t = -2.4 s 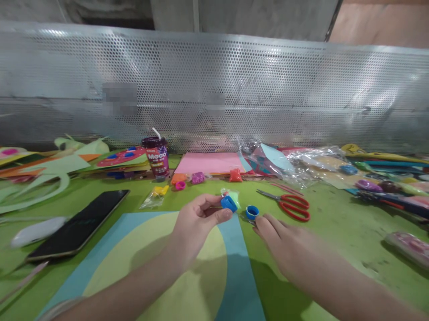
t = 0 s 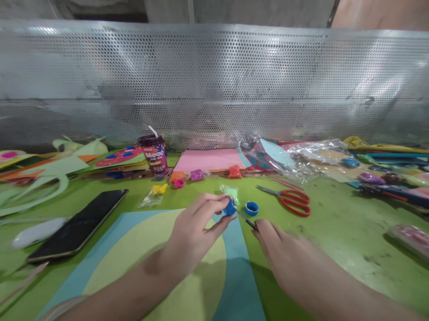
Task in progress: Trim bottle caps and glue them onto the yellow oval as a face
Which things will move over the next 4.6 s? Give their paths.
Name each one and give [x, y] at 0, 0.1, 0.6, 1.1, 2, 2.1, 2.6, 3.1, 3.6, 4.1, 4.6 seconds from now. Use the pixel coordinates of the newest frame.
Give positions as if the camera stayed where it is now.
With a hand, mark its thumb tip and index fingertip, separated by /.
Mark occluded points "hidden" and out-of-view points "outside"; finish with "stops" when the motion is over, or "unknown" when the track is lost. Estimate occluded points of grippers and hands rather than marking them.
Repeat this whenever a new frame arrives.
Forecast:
blue bottle cap: [229, 208] [229, 208] [226, 196] [227, 201] [231, 209] [231, 209] [235, 216] [236, 211] [236, 217] [238, 213] [227, 203]
green utility knife: [253, 226] [253, 226] [265, 203] [261, 208] [253, 225] [253, 226] [250, 226] [248, 226] [250, 228] [250, 224] [257, 215]
left hand: [230, 216]/[234, 207] [232, 216]/[235, 206] [223, 197]/[225, 187] [228, 205]/[234, 197] [230, 208]/[232, 210] [231, 208]/[231, 208] [240, 221]/[234, 214] [243, 216]/[237, 212] [242, 223]/[235, 212] [243, 216]/[238, 211] [226, 197]/[231, 198]
right hand: [283, 248]/[265, 252] [281, 248]/[265, 251] [264, 212]/[259, 215] [261, 213]/[257, 211] [275, 234]/[260, 234] [281, 238]/[260, 235] [281, 242]/[258, 238] [279, 239]/[257, 227] [279, 250]/[260, 246] [282, 245]/[259, 238] [285, 233]/[264, 234]

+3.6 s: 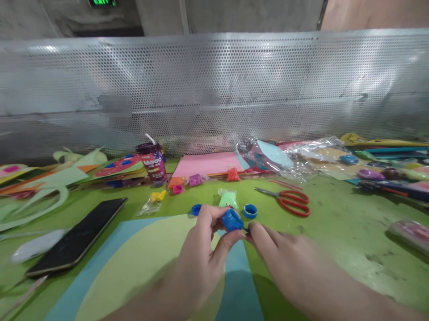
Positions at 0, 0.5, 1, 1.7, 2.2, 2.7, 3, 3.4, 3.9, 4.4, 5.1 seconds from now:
blue bottle cap: [232, 220] [234, 216] [223, 206] [222, 242] [226, 244] [228, 245] [235, 251] [229, 244] [229, 245] [233, 242] [232, 243]
green utility knife: [247, 231] [247, 227] [253, 217] [248, 250] [246, 248] [245, 247] [288, 248] [288, 245] [245, 243] stops
left hand: [238, 227]/[231, 215] [238, 219]/[234, 214] [220, 200]/[227, 201] [228, 222]/[219, 243] [231, 223]/[218, 244] [231, 223]/[218, 246] [237, 229]/[223, 253] [231, 226]/[220, 252] [230, 220]/[233, 247] [234, 217]/[236, 236] [235, 217]/[240, 238]
right hand: [277, 252]/[257, 249] [279, 246]/[256, 241] [282, 234]/[261, 236] [269, 248]/[259, 259] [275, 248]/[258, 256] [284, 255]/[265, 262] [281, 259]/[262, 265] [273, 252]/[259, 258] [258, 250]/[252, 257] [252, 248]/[253, 256] [253, 251]/[252, 257]

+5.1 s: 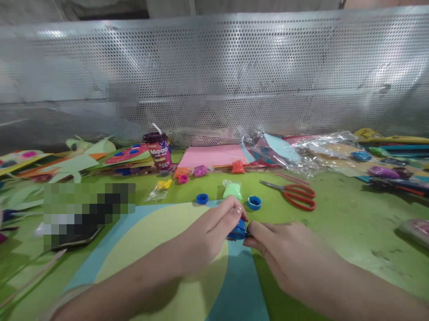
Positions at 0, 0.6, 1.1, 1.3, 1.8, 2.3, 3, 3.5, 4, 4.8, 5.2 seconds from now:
blue bottle cap: [237, 231] [234, 231] [240, 230] [240, 227] [238, 225] [236, 222] [235, 228] [239, 231] [220, 191] [243, 210] [242, 212]
green utility knife: [249, 235] [251, 231] [251, 230] [250, 229] [249, 231] [251, 225] [251, 229] [253, 233] [268, 208] [320, 230] [320, 230]
left hand: [241, 206]/[245, 227] [240, 209]/[239, 233] [244, 207]/[243, 233] [242, 206]/[243, 231] [241, 199]/[248, 223] [235, 194]/[245, 222] [237, 197]/[244, 227] [240, 202]/[246, 230] [222, 192]/[226, 190] [245, 215]/[245, 200] [239, 205]/[248, 207]
right hand: [257, 240]/[255, 246] [266, 237]/[263, 245] [260, 238]/[257, 243] [258, 236]/[255, 239] [262, 237]/[254, 239] [254, 231]/[255, 241] [254, 234]/[265, 251] [253, 237]/[265, 253] [265, 209]/[275, 217] [251, 211]/[256, 229] [252, 212]/[257, 235]

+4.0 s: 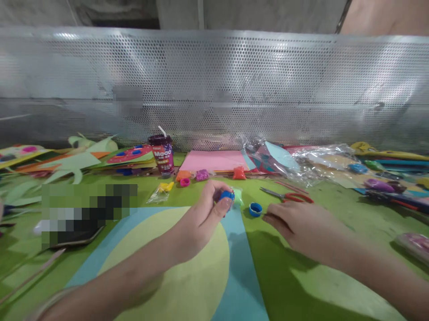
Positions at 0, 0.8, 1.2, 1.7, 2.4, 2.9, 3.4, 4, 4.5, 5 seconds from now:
blue bottle cap: [225, 196] [246, 216] [246, 218] [243, 218] [239, 222] [248, 226] [243, 237] [224, 208] [224, 219] [220, 214]
green utility knife: [269, 215] [322, 238] stops
thin blue plastic cap ring: hidden hidden hidden [257, 221] [247, 231] [254, 234] [253, 242] [253, 214] [290, 179] hidden
left hand: [227, 198]/[231, 196] [248, 221]/[248, 206] [243, 211]/[251, 213] [240, 208]/[247, 207] [242, 221]/[242, 218] [242, 228]/[247, 229] [247, 215]/[248, 236] [224, 193]/[236, 205] [228, 204]/[235, 215] [224, 205]/[231, 213]
right hand: [267, 216]/[276, 224] [254, 217]/[258, 235] [256, 219]/[259, 241] [258, 221]/[261, 246] [251, 230]/[259, 246] [245, 241]/[251, 274] [249, 245]/[260, 273] [250, 214]/[260, 234] [285, 177]/[284, 179] [246, 315]/[231, 306]

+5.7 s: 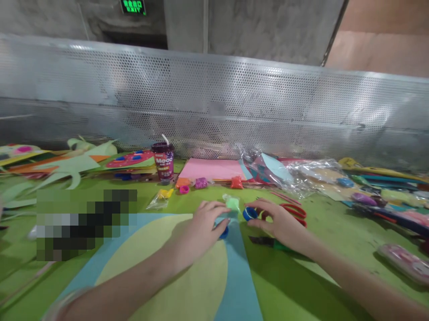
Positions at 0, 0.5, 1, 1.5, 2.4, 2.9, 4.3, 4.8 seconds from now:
blue bottle cap: [250, 214] [232, 205] [231, 203] [233, 208] [230, 206] [235, 209] stops
green utility knife: [282, 245] [280, 241] [267, 211] [261, 214] [252, 218] stops
left hand: [232, 219]/[236, 213] [229, 205]/[234, 205] [225, 204]/[232, 202] [231, 209]/[232, 206] [234, 208]/[228, 204] [242, 215]/[234, 206] [246, 217]/[238, 214] [245, 216]/[239, 214]
right hand: [248, 221]/[245, 210] [268, 257]/[271, 237] [266, 216]/[267, 220] [263, 223]/[255, 219] [285, 242]/[253, 219] [280, 236]/[253, 216] [268, 237]/[251, 219] [275, 240]/[252, 219]

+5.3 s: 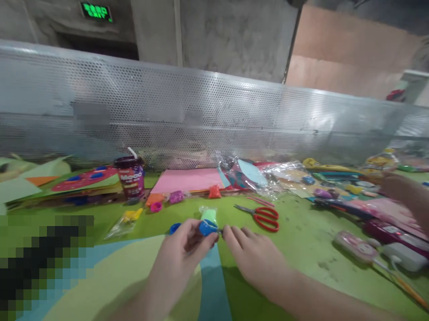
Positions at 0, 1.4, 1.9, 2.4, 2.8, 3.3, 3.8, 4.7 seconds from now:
left hand: [214, 231]/[212, 231] [213, 224]/[213, 225] [214, 230]/[207, 232] [211, 228]/[209, 245] [214, 231]/[206, 229] [210, 229]/[208, 245] [213, 230]/[208, 247] [214, 233]/[203, 257]
right hand: [240, 244]/[222, 229] [245, 240]/[221, 229] [244, 246]/[224, 229] [244, 247]/[224, 231] [245, 244]/[225, 229] [245, 247]/[223, 233] [242, 245]/[222, 230] [230, 245]/[220, 231]

